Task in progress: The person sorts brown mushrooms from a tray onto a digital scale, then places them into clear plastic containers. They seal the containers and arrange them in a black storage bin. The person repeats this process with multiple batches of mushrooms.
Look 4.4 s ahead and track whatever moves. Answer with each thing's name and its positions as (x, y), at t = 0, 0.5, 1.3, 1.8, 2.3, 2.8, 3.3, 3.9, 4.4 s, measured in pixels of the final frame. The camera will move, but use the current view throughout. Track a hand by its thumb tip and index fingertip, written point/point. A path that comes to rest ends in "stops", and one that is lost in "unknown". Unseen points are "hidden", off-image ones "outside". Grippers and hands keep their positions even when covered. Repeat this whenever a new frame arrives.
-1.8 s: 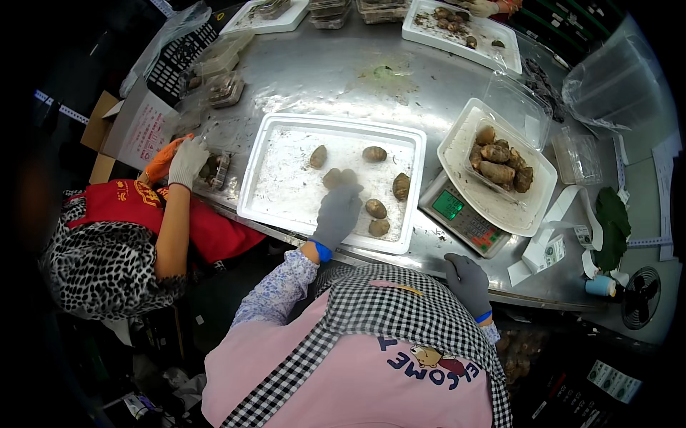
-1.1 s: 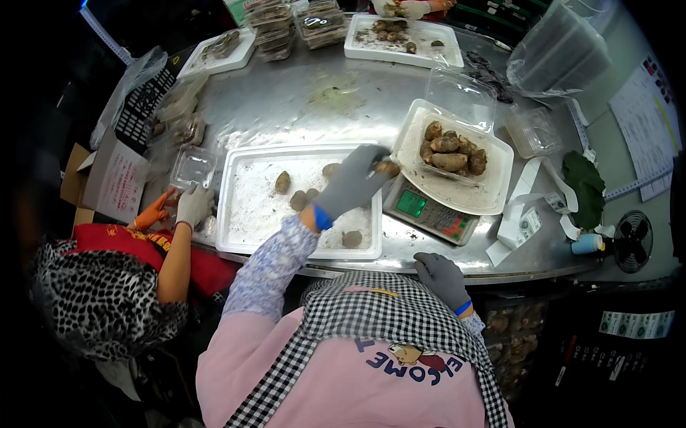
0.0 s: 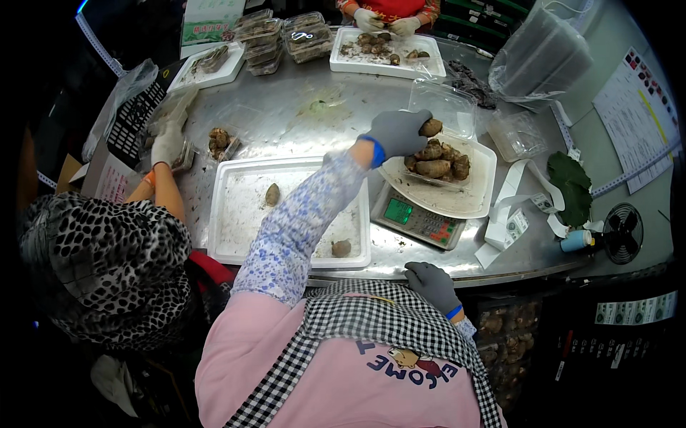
large brown taro: (430, 127) (428, 138) (428, 138) (428, 138) (428, 138) (428, 138) (457, 126) hidden hidden
clear plastic clamshell container: (437, 162) (437, 162) (437, 162) (447, 152) (447, 156) (449, 152) (450, 157) (450, 160) (445, 155)
left hand: (422, 142)/(426, 118) (361, 150)/(352, 137) (357, 179)/(354, 163) (423, 77)/(434, 83) (412, 152)/(421, 132) (431, 102)/(432, 81) (460, 128)/(460, 118) (459, 140)/(470, 133) (416, 92)/(415, 80)
right hand: (408, 274)/(409, 268) (407, 271)/(409, 266) (418, 265)/(416, 257) (519, 163)/(516, 154) (490, 175)/(494, 164) (456, 152)/(455, 140) (472, 159)/(477, 148) (467, 177)/(470, 164) (465, 164)/(468, 154)

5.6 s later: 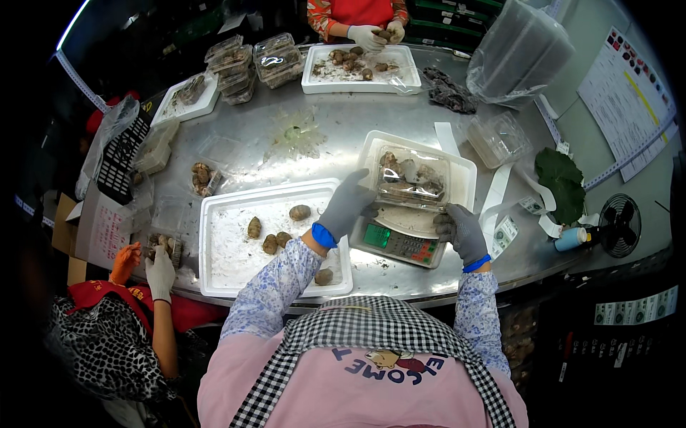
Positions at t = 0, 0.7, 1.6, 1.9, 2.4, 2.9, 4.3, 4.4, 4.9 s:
clear plastic clamshell container: (412, 179) (469, 215) (481, 353) (497, 301) (444, 285) (479, 255) stops
long strip of labels: (499, 225) (499, 225) (499, 225) (499, 225) (497, 231) (513, 229) (518, 280) (517, 294) (505, 334)
left hand: (375, 195)/(370, 175) (413, 248)/(412, 204) (470, 349)/(474, 333) (478, 294)/(485, 288) (424, 286)/(424, 273) (463, 267)/(465, 258) (516, 276)/(516, 279) (513, 285)/(515, 288) (497, 333)/(501, 332)
right hand: (450, 205)/(441, 209) (495, 253)/(507, 219) (487, 362)/(488, 349) (505, 324)/(512, 315) (474, 253)/(479, 243) (538, 246)/(549, 240) (420, 326)/(435, 303) (423, 345)/(436, 322) (478, 363)/(489, 358)

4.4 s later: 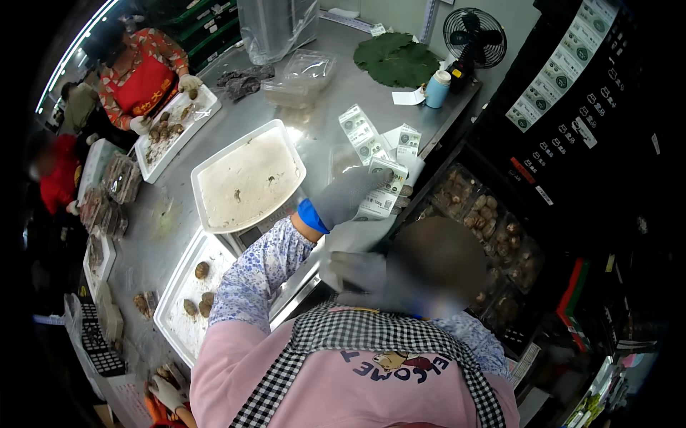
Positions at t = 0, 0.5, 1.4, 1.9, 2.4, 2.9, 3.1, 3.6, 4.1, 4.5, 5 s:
long strip of labels: (383, 180) (414, 226) (366, 181) (371, 166) (400, 166) (408, 173) (400, 177) (359, 167) (367, 166) (411, 183) (424, 183)
green and white sticker: hidden (413, 250) (465, 194) (457, 193) (459, 187) stops
green and white sticker: hidden hidden hidden hidden hidden (407, 215) (414, 226) (429, 234) (422, 233) (435, 226) (435, 226)
green and white sticker: hidden hidden hidden hidden hidden hidden hidden hidden hidden (413, 209) (423, 221)
left hand: (388, 173)/(402, 172) (414, 229)/(426, 221) (361, 173)/(369, 174) (370, 173)/(377, 174) (401, 190)/(408, 193) (404, 197)/(409, 207) (393, 197)/(397, 205) (353, 176)/(362, 181) (365, 185)/(372, 188) (404, 214)/(408, 216) (418, 211)/(421, 222)
right hand: (346, 295)/(340, 267) (429, 268)/(431, 257) (476, 194)/(477, 192) (463, 191)/(468, 186) (427, 211)/(425, 210) (414, 222)/(417, 206) (412, 243)/(418, 238) (438, 231)/(443, 225) (428, 232)/(438, 218) (412, 234)/(420, 232) (421, 238)/(427, 224)

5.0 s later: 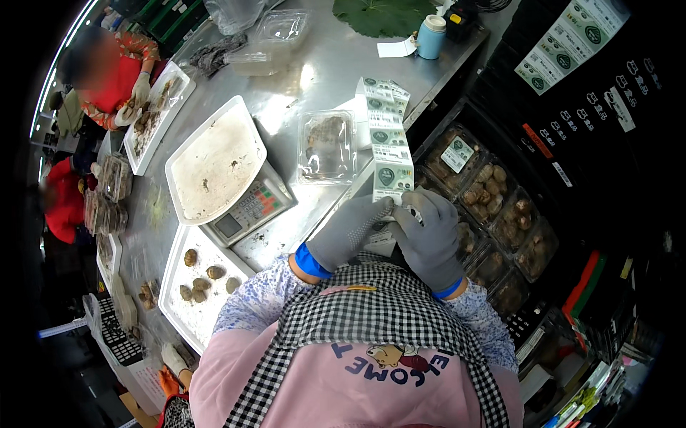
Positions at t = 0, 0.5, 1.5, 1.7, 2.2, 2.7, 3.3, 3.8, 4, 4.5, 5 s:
long strip of labels: (390, 166) (343, 154) (402, 181) (427, 192) (424, 186) (362, 162) (369, 168) (397, 176) (426, 188) (446, 196) (453, 215)
green and white sticker: (387, 217) (458, 241) stops
green and white sticker: hidden hidden hidden (411, 232) (410, 233) (490, 213) (487, 188) (498, 183) (493, 191) stops
green and white sticker: hidden hidden hidden hidden hidden hidden hidden hidden (420, 218) (446, 233) (449, 248)
left hand: (390, 196)/(398, 206) (343, 172)/(356, 172) (395, 216)/(401, 214) (414, 231)/(423, 235) (418, 219)/(423, 229) (368, 181)/(381, 188) (374, 193)/(387, 195) (395, 211)/(402, 211) (419, 219)/(425, 216) (439, 220)/(444, 224) (445, 237)/(446, 246)
right hand: (396, 228)/(400, 214) (471, 245)/(479, 235) (461, 235)/(477, 222) (422, 256)/(423, 251) (424, 249)/(431, 237) (506, 216)/(512, 208) (496, 187)/(502, 179) (470, 192)/(479, 178) (413, 249)/(409, 243) (444, 249)/(454, 239) (450, 267)/(456, 264)

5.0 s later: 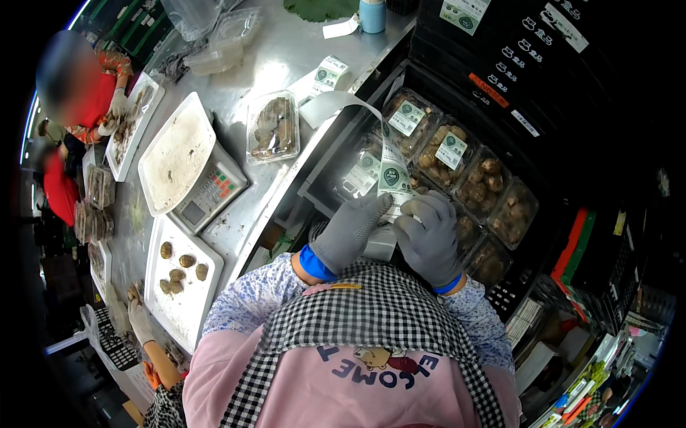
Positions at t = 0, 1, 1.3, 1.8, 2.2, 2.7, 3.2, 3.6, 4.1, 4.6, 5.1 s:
long strip of labels: (393, 171) (343, 157) (350, 157) (370, 176) (389, 185) (347, 161) (358, 163) (364, 161) (393, 168) (391, 168) (339, 146)
green and white sticker: (398, 209) (488, 183) stops
green and white sticker: hidden hidden hidden (381, 227) (394, 228) (500, 229) (517, 210) stops
green and white sticker: hidden hidden hidden hidden hidden hidden hidden hidden (393, 208) (383, 225) (451, 250)
green and white sticker: hidden hidden hidden hidden hidden hidden hidden hidden hidden (393, 172) (346, 151)
left hand: (387, 196)/(394, 207) (336, 174)/(352, 173) (346, 176)/(361, 174) (377, 190)/(387, 191) (395, 210)/(397, 218) (356, 177)/(369, 180) (365, 185)/(377, 189) (372, 182)/(381, 187) (395, 190)/(403, 197) (378, 216)/(390, 202) (334, 166)/(351, 162)
right hand: (398, 228)/(402, 222) (494, 177)/(499, 171) (493, 178)/(506, 169) (385, 251)/(386, 234) (406, 236)/(408, 224) (518, 223)/(519, 220) (526, 206)/(528, 203) (520, 206)/(533, 198) (394, 235)/(398, 229) (396, 222)/(399, 210) (468, 253)/(473, 246)

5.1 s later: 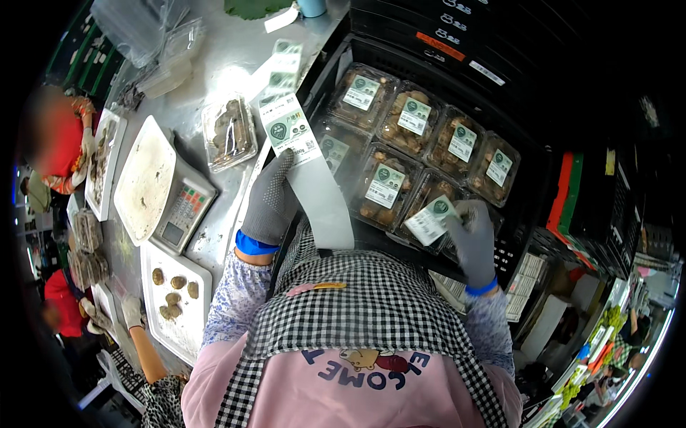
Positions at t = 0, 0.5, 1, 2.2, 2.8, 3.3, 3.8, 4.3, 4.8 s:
clear plastic clamshell container: (229, 134) (229, 134) (229, 134) (229, 134) (229, 134) (229, 134) (233, 131) (245, 119) (239, 105)
long strip of labels: (292, 134) (316, 144) (357, 154) (312, 153) (319, 154) (188, 111) (156, 65) (197, 60) (183, 13)
green and white sticker: (292, 136) (318, 148) (360, 195) (486, 241) (478, 235) (476, 232) stops
left hand: (290, 155)/(308, 147) (308, 162)/(327, 159) (352, 194)/(364, 197) (322, 166)/(344, 167) (329, 171)/(348, 174) (166, 81)/(176, 76) unknown
right hand: (451, 220)/(456, 212) (446, 207)/(450, 198) (398, 220)/(409, 197) (495, 236)/(499, 231) (479, 232)/(489, 220) (442, 193)/(445, 189) (244, 117)/(271, 116) (257, 98)/(273, 100) (247, 113)/(278, 92)

